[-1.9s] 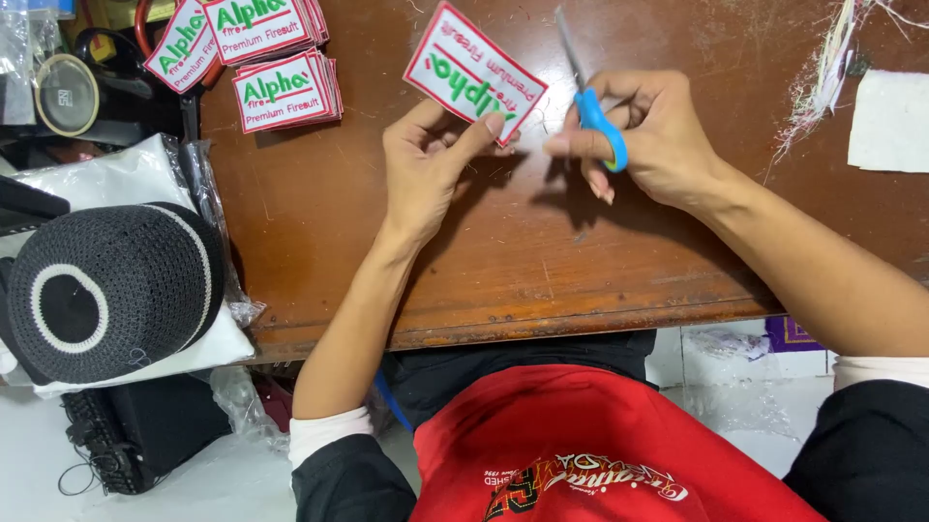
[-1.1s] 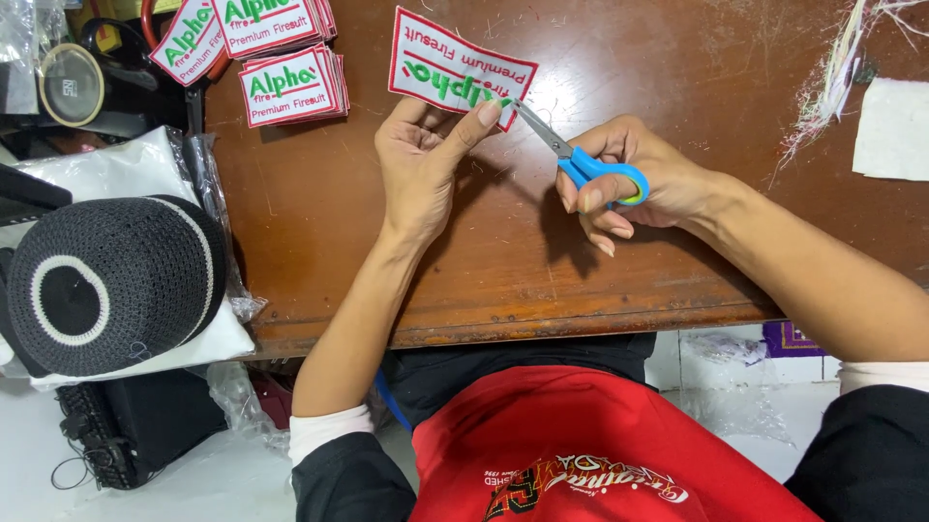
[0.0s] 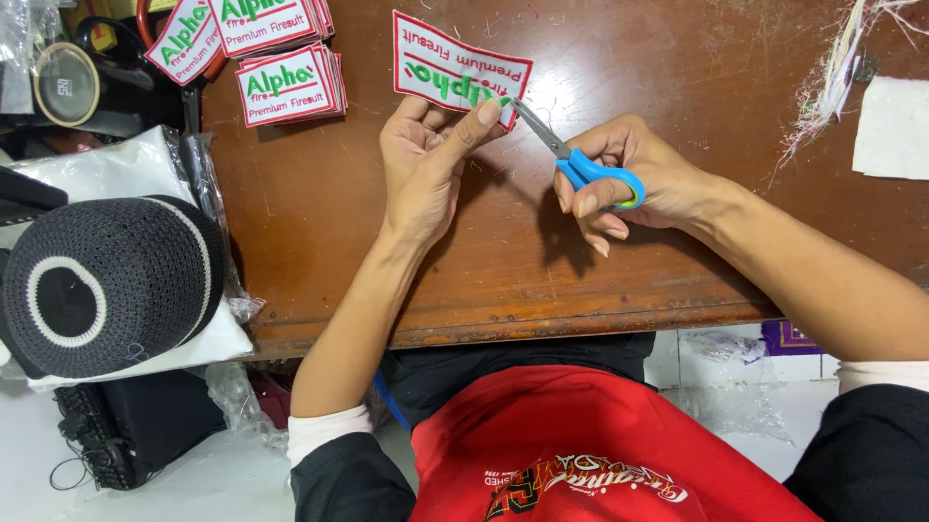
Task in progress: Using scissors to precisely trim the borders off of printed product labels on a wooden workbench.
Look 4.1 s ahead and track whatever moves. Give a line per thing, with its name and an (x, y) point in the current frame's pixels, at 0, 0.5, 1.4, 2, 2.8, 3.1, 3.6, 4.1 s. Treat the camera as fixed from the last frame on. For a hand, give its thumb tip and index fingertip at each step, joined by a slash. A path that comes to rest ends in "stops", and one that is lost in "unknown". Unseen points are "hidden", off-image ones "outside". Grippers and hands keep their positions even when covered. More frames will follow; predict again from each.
red-bordered Alpha label: (460, 71) (460, 71) (463, 63) (537, 77) (545, 79) (548, 77) stops
blue-handled scissors: (570, 157) (566, 154) (571, 149) (621, 79) (620, 109) (622, 108) (625, 106) (624, 98)
left hand: (490, 114)/(472, 86) (490, 114)/(474, 90) (486, 108)/(475, 98) (524, 136)/(489, 73) (540, 144)/(537, 129) (537, 141)/(534, 126) (539, 142)/(539, 127) (532, 146)/(529, 138)
right hand: (571, 211)/(572, 213) (564, 214)/(573, 212) (561, 213)/(562, 200) (576, 113)/(590, 123) (570, 130)/(592, 139) (573, 126)/(594, 137) (575, 123)/(597, 133) (577, 112)/(600, 126)

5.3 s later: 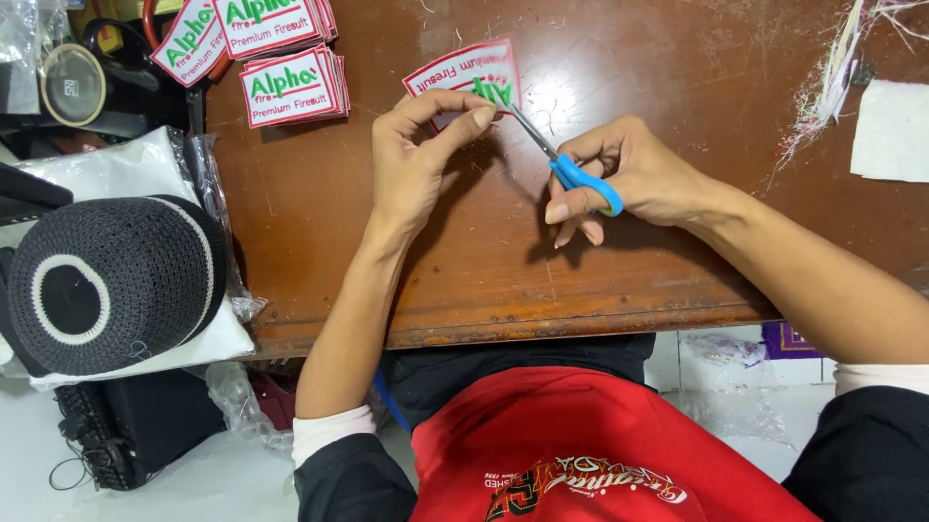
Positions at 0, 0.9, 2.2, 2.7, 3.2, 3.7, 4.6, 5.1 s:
red-bordered Alpha label: (466, 83) (467, 80) (527, 104) (493, 81) (530, 109) (522, 116) (452, 89) (442, 102)
blue-handled scissors: (560, 161) (554, 154) (612, 98) (600, 90) (561, 141) (540, 135) (524, 153) (521, 158)
left hand: (488, 114)/(486, 109) (491, 116)/(486, 108) (557, 154)/(561, 142) (497, 113)/(505, 111) (536, 154)/(534, 130) (530, 125)/(530, 127) (472, 111)/(434, 40) (457, 108)/(451, 87)
right hand: (549, 223)/(556, 217) (536, 208)/(550, 203) (567, 128)/(580, 150) (554, 141)/(575, 120) (553, 165)/(591, 150) (547, 158)/(557, 116) (534, 205)/(529, 172) (530, 207)/(524, 179)

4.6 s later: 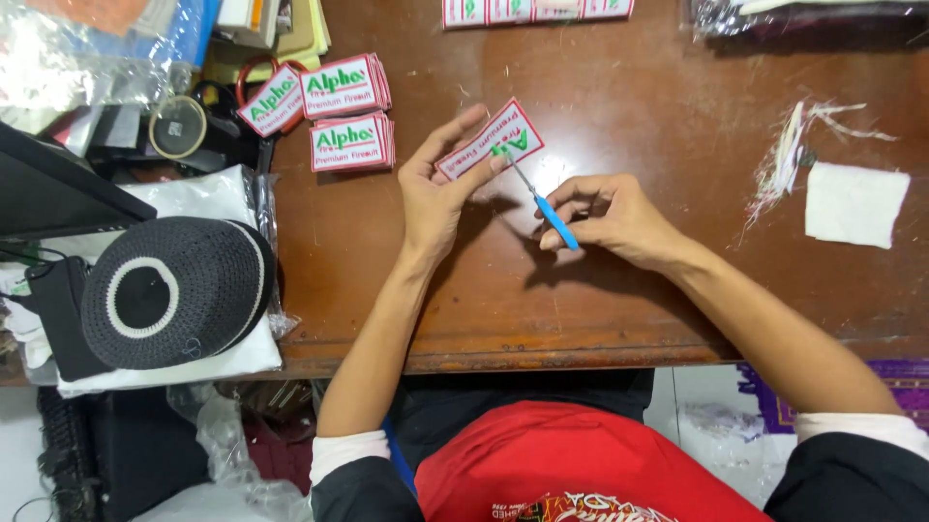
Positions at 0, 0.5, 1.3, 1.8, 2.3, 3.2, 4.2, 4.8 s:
left hand: (504, 164)/(479, 113) (492, 161)/(488, 146) (494, 157)/(463, 126) (498, 164)/(496, 147) (502, 166)/(491, 151) (499, 165)/(486, 150) (505, 167)/(497, 155) (501, 167)/(495, 159)

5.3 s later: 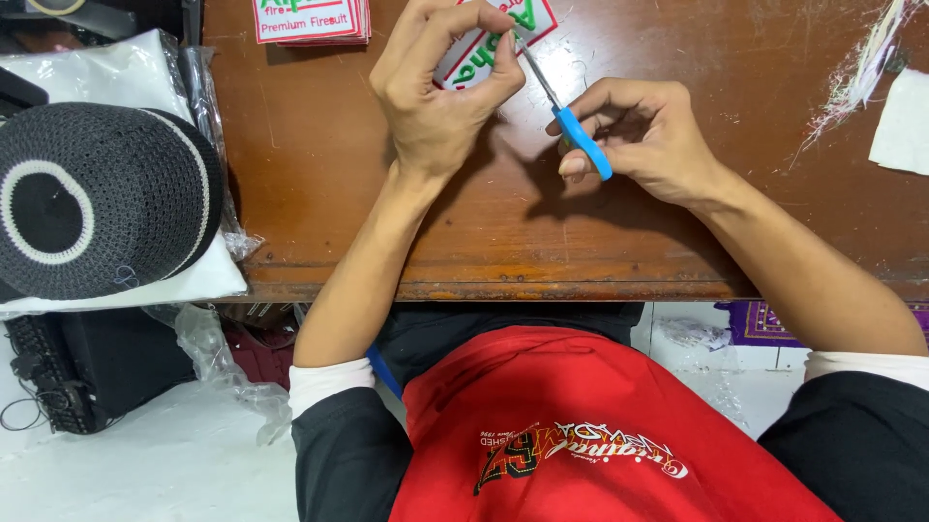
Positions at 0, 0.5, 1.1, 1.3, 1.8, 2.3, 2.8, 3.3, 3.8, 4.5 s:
red-bordered Alpha label: (491, 33) (496, 32) (497, 27) (498, 29) (510, 34) (509, 34) (506, 28) (565, 68) (576, 56) (517, 24)
blue-handled scissors: (562, 113) (567, 104) (565, 108) (569, 104) (573, 99) (573, 100) (572, 104) (659, 28) (667, 23) (616, 61)
left hand: (504, 28)/(501, 20) (510, 34)/(506, 22) (509, 27)/(506, 19) (514, 25)/(508, 22) (518, 29)/(513, 29) (517, 30)/(515, 28) (509, 27)/(506, 26) (562, 83)/(564, 80) (507, 45)/(471, 1) (533, 46)/(516, 8)
right hand: (566, 173)/(561, 131) (572, 159)/(567, 126) (569, 163)/(561, 135) (579, 153)/(564, 136) (586, 140)/(560, 134) (579, 143)/(562, 135) (577, 155)/(566, 136) (610, 67)/(650, 35) (622, 51)/(663, 18) (598, 125)/(607, 79)

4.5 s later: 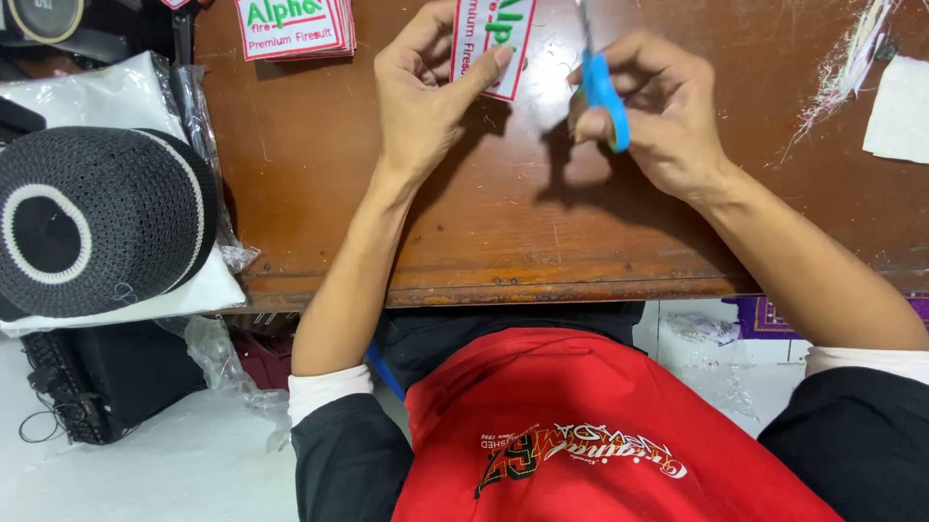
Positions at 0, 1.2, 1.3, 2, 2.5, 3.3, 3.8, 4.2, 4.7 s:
red-bordered Alpha label: (492, 32) (477, 43) (478, 44) (480, 42) (491, 58) (477, 51) stops
blue-handled scissors: (594, 64) (561, 94) (562, 92) (560, 94) (559, 92) (555, 97) stops
left hand: (509, 53)/(490, 16) (502, 54)/(485, 20) (504, 53)/(485, 22) (499, 45)/(479, 13) (503, 43)/(489, 16) (485, 33)/(471, 14) (482, 31)/(464, 11) (480, 27)/(458, 6) (476, 29)/outside
right hand: (579, 127)/(587, 82) (577, 133)/(548, 129) (580, 130)/(547, 128) (573, 134)/(552, 128) (571, 133)/(556, 123) (566, 137)/(553, 129) (552, 144)/(550, 115) (558, 139)/(548, 122) (555, 151)/(546, 131)

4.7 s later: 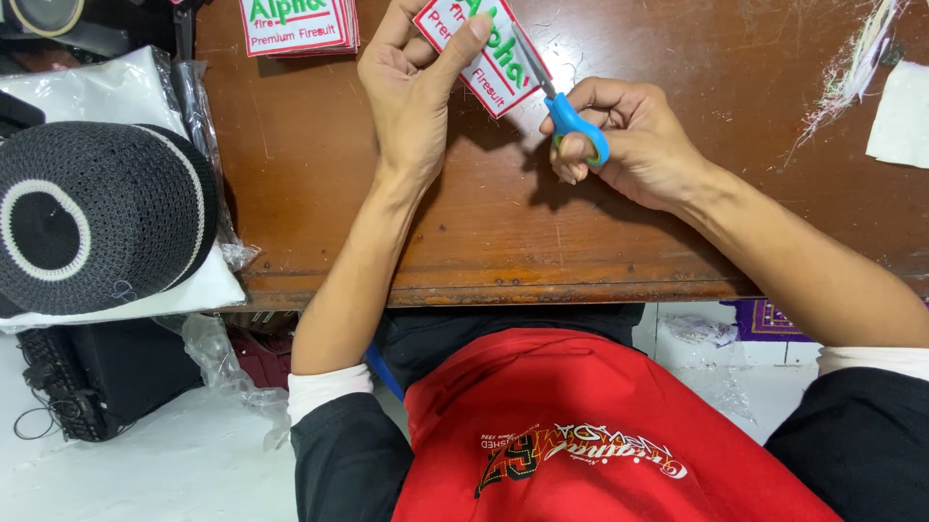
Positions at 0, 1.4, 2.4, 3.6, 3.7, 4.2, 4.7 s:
red-bordered Alpha label: (482, 45) (558, 77) (545, 72) (518, 38) (519, 37) (522, 36) (548, 59)
blue-handled scissors: (556, 100) (601, 60) (627, 32) (563, 92) (564, 92) (560, 93) (631, 24)
left hand: (484, 28)/outside (570, 81)/(560, 75) (536, 64)/(538, 67) (506, 30)/(509, 33) (509, 32)/(509, 33) (505, 30)/(507, 30) (535, 60)/(537, 54)
right hand: (561, 151)/(552, 131) (595, 92)/(615, 50) (587, 76)/(637, 31) (571, 138)/(576, 130) (572, 137)/(574, 128) (565, 143)/(572, 126) (589, 82)/(635, 37)

